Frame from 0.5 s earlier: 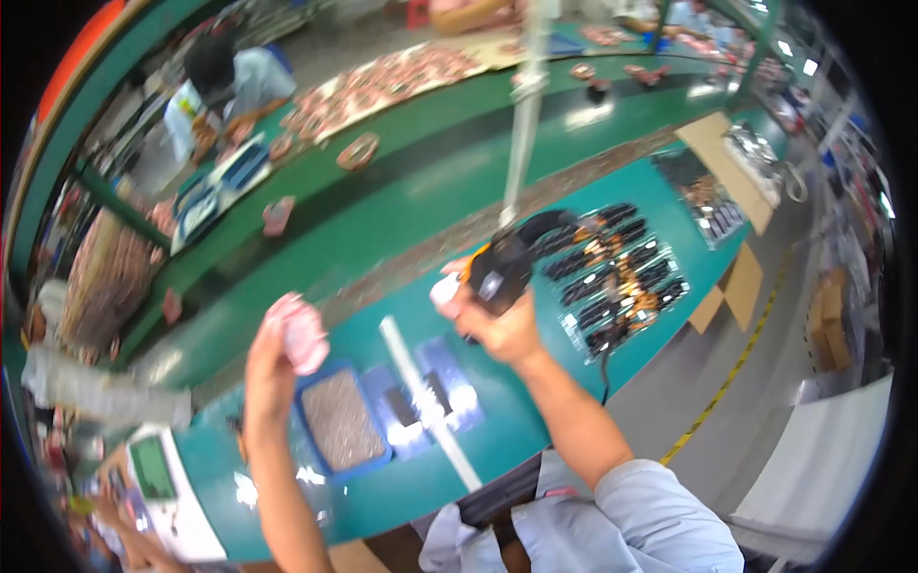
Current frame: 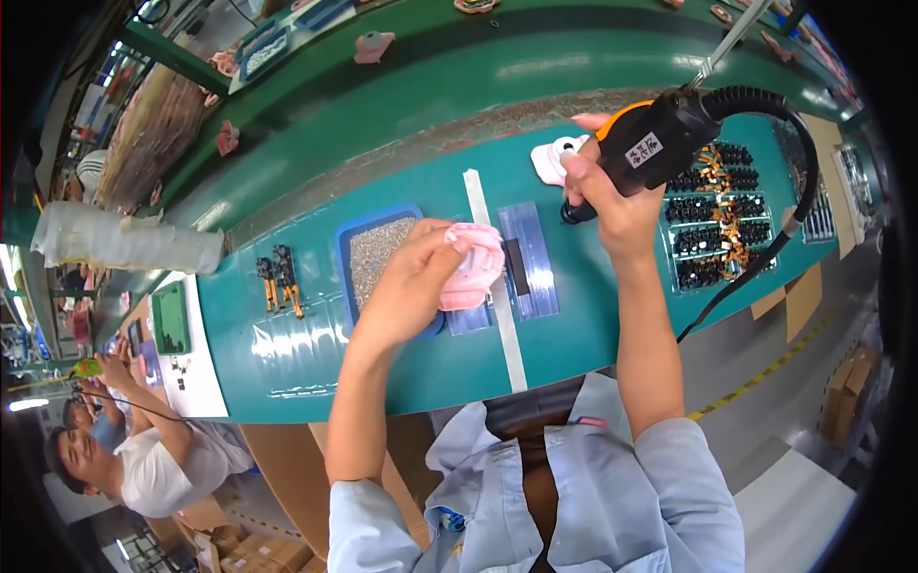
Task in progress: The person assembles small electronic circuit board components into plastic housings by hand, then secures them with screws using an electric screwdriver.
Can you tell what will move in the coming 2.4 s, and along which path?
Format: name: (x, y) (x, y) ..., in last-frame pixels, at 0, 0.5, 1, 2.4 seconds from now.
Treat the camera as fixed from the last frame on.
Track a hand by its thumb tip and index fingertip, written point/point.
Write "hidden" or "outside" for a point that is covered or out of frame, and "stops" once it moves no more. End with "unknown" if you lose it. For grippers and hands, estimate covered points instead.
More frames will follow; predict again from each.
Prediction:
pink plastic camera housing shell: (469, 265) (502, 264) (488, 266) (488, 266)
black and orange electric screwdriver: (645, 146) (649, 148) (660, 161) (643, 237)
left hand: (456, 240)/(473, 235) (505, 267)/(497, 232) (324, 262)/(303, 243) (260, 284)/(252, 280)
right hand: (566, 162)/(582, 119) (569, 163)/(583, 121) (593, 170)/(596, 127) (634, 289)/(694, 269)

